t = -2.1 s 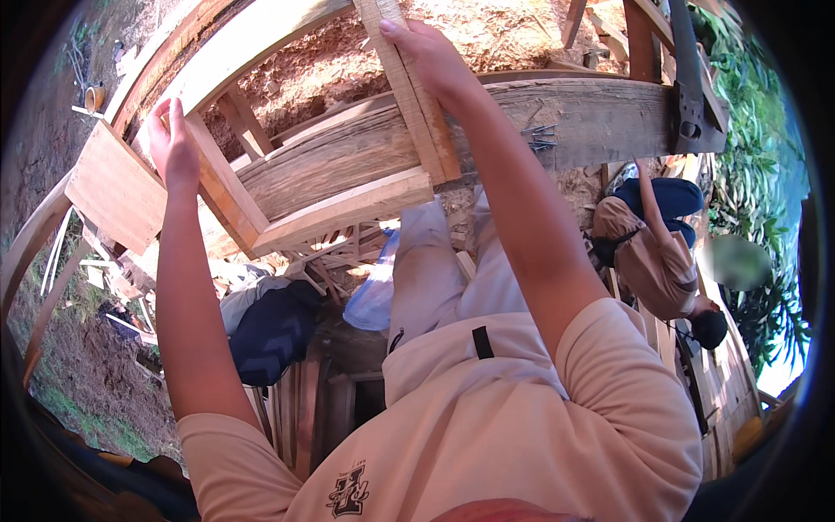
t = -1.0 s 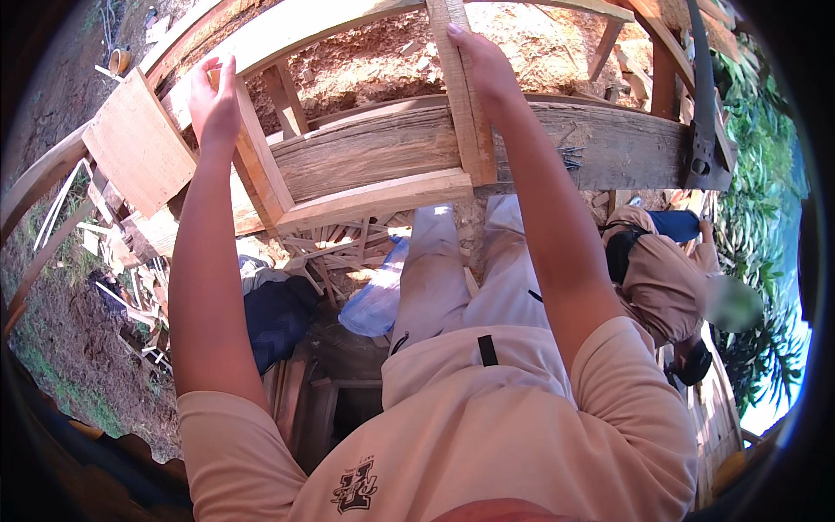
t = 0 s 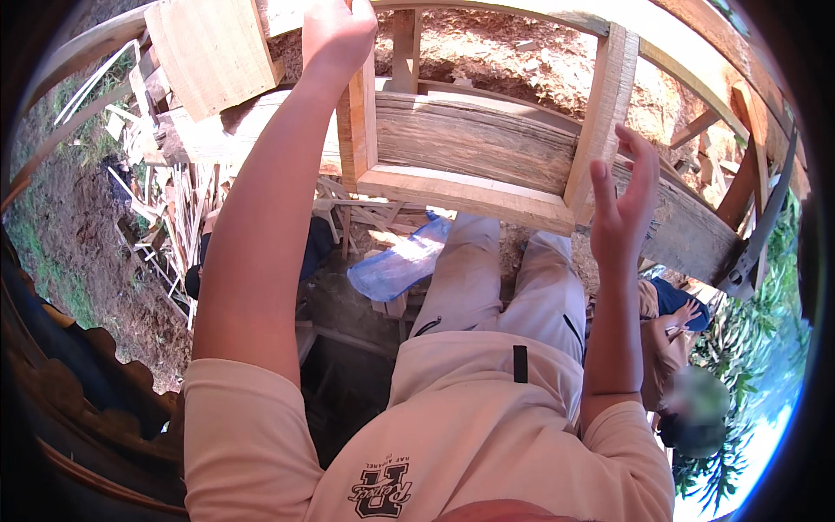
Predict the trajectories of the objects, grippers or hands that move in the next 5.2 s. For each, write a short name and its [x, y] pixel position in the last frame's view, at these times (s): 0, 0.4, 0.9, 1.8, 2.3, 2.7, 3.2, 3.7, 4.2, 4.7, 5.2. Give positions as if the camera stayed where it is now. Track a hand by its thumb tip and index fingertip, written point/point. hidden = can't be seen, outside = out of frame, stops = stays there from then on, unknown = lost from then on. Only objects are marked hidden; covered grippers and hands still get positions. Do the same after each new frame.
wooden frame: [463, 137] [466, 132] [462, 129] [472, 222] [469, 233] [472, 228] [455, 229] [448, 239] [444, 213] [475, 178] [493, 187]
left hand: outside outside outside [385, 268]/[312, 213] [377, 259]/[308, 205] [364, 258]/[298, 219] [350, 255]/[282, 214] [554, 265]/[589, 179] [549, 222]/[560, 174] [569, 220]/[584, 174] [556, 233]/[539, 179]
right hand: [585, 161]/[613, 133] [525, 219]/[516, 193] [526, 203]/[525, 197] [586, 243]/[575, 178] [612, 288]/[666, 169] [604, 279]/[693, 195] [590, 254]/[629, 198] [586, 257]/[623, 199] [597, 259]/[635, 199] [623, 212]/[609, 159] [634, 227]/[620, 172]

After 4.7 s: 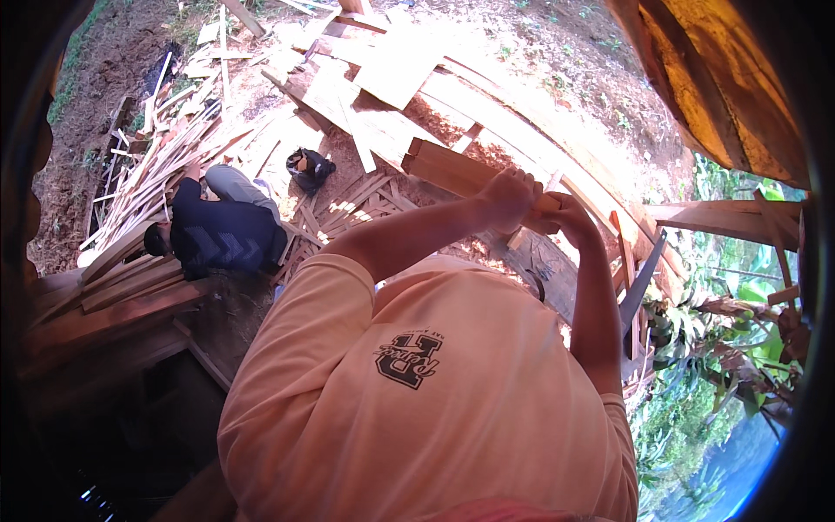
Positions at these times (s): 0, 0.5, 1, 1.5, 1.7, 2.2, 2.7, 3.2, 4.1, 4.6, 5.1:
wooden frame: [480, 185] [488, 188] [487, 191] [488, 192] [481, 192] [478, 181] [475, 174] [471, 170] [488, 166] stops
hand saw: [641, 284] [641, 284] [641, 284] [641, 284] [641, 284] [641, 284] [628, 297] [626, 295] [581, 210] [573, 201] [570, 202]
left hand: [514, 210]/[525, 190] [510, 206]/[513, 174] [506, 203]/[513, 185] [507, 207]/[514, 185] [499, 208]/[509, 183] [490, 198]/[501, 171] [479, 191]/[494, 161] [477, 188]/[495, 156] [501, 188]/[510, 158] stops
right hand: [537, 215]/[533, 202] [542, 217]/[538, 204] [546, 221]/[542, 209] [545, 221]/[540, 208] [539, 219]/[534, 207] [581, 222]/[571, 220] [583, 345]/[597, 342] [592, 345]/[601, 333] [559, 263]/[545, 274] [547, 252]/[536, 261] [544, 251]/[535, 258]

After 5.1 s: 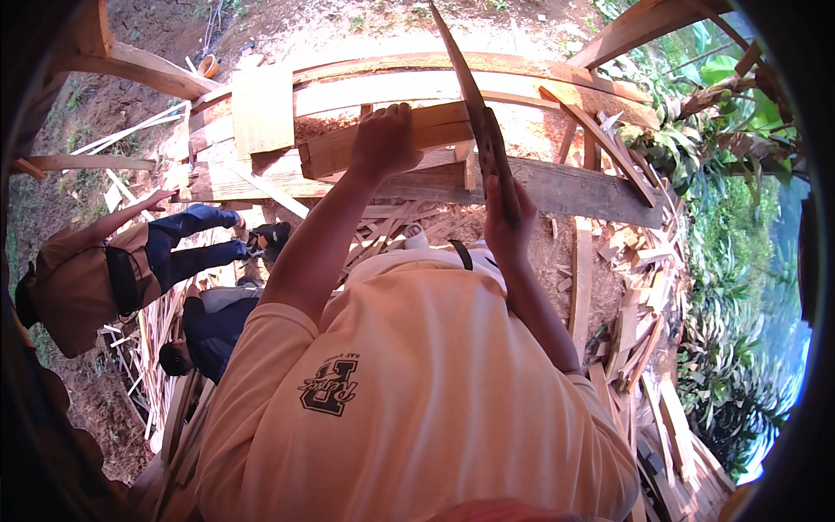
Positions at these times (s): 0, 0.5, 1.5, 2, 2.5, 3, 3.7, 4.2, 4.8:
hand saw: [480, 117] [481, 120] [480, 120] [482, 123] [491, 146] [496, 170] [493, 154] [496, 170] [584, 223]
right hand: [492, 180]/[490, 191] [492, 183]/[490, 196] [492, 186]/[491, 198] [497, 186]/[495, 203] [504, 218]/[503, 229] [487, 253]/[494, 266] [494, 223]/[496, 235] [506, 250]/[506, 263] [574, 291]/[562, 310]

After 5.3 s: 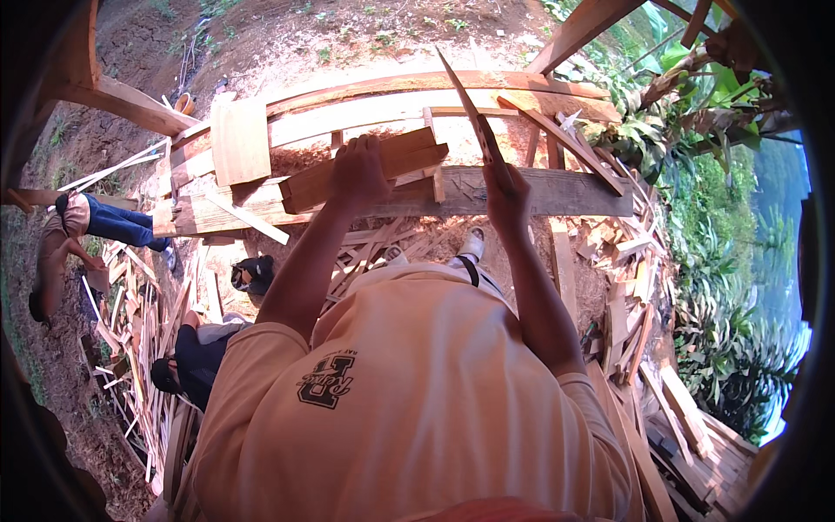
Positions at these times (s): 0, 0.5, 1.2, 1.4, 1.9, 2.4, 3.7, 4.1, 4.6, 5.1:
wooden frame: [363, 171] [362, 183] [378, 255] [358, 268] [337, 216] [316, 188] [329, 173] stops
hand saw: [478, 124] [415, 123] [412, 129] [415, 123] [413, 120] [477, 121] [602, 204] [601, 170] [587, 175] [576, 182]
short wooden slat: [434, 157] [434, 157] [434, 157] [434, 157] [434, 157] [434, 157] [445, 161] [399, 145] [340, 179] [443, 133]
angled wooden strip: hidden hidden hidden hidden hidden hidden hidden [368, 92] [321, 123] [329, 118]
left hand: [389, 173]/[372, 148] [403, 192]/[370, 156] [433, 261]/[428, 260] [340, 273]/[319, 243] [357, 208]/[346, 187] [311, 199]/[300, 180] [435, 189]/[422, 186] [358, 189]/[344, 191] [329, 203]/[316, 211] [416, 163]/[408, 151]
right hand: [482, 173]/[486, 166] [441, 172]/[443, 157] [438, 174]/[441, 165] [442, 171]/[444, 160] [441, 162]/[442, 152] [495, 177]/[498, 161] [605, 247]/[603, 248] [611, 213]/[610, 211] [601, 217]/[598, 219] [586, 220]/[584, 222]

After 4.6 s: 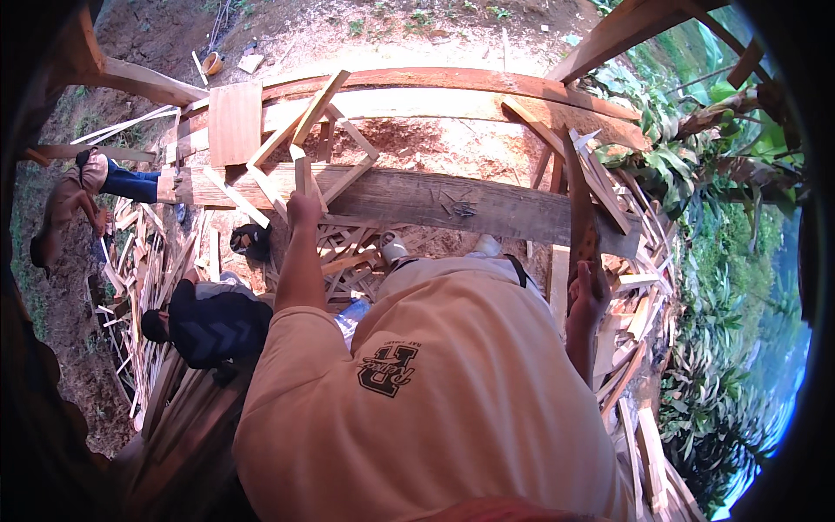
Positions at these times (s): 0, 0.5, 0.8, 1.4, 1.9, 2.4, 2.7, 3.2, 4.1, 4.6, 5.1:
hand saw: [581, 215] [564, 221] [578, 231] [596, 212] [552, 198] [563, 219] [577, 215] [575, 220] [543, 167] [519, 173] [522, 174]
short wooden slat: [304, 183] [403, 151] [427, 130] [434, 146] [418, 205] [476, 205] [486, 198] [486, 197] [479, 210] [487, 203] [484, 204]
left hand: [315, 191]/[302, 196] [396, 168]/[391, 154] [422, 146]/[419, 133] [437, 150]/[412, 149] [443, 191]/[421, 187] [503, 201]/[483, 189] [503, 197]/[487, 178] [506, 189]/[491, 173] [476, 172]/[474, 181] [479, 174]/[475, 185] [480, 178]/[479, 188]
right hand: [584, 266]/[580, 267] [565, 266]/[562, 267] [579, 282]/[574, 282] [606, 270]/[599, 273] [586, 254]/[588, 269] [586, 264]/[586, 276] [604, 256]/[604, 265] [613, 268]/[608, 276] [572, 202]/[575, 210] [549, 201]/[548, 206] [550, 199]/[550, 205]

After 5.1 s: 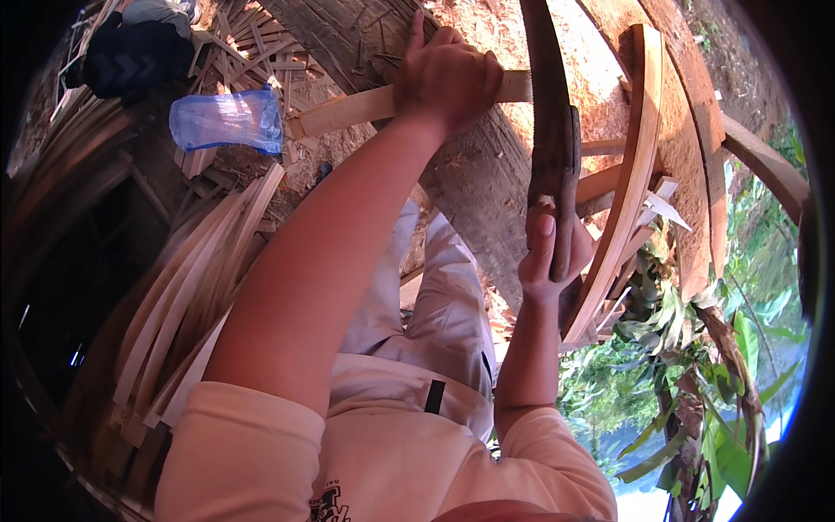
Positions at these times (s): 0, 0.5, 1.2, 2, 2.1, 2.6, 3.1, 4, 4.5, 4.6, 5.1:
hand saw: [552, 130] [555, 143] [555, 153] [548, 168] [548, 169] [537, 184] [539, 191] [541, 178] [538, 183] stops
left hand: [485, 62]/[470, 76] [515, 77]/[495, 66] [520, 101]/[490, 80] [523, 104]/[488, 76] [521, 104]/[486, 75] [501, 98]/[480, 70] [508, 102]/[483, 75] [507, 103]/[487, 77] [509, 102]/[483, 78] [513, 107]/[487, 81] [507, 101]/[480, 83]
right hand: [543, 215]/[534, 218] [544, 225]/[537, 216] [541, 238]/[534, 234] [531, 255]/[534, 244] [528, 258]/[533, 246] [518, 272]/[524, 259] [526, 291]/[524, 285] [525, 287]/[524, 278] [520, 290]/[521, 287] [521, 309]/[519, 298] [518, 308]/[515, 302]

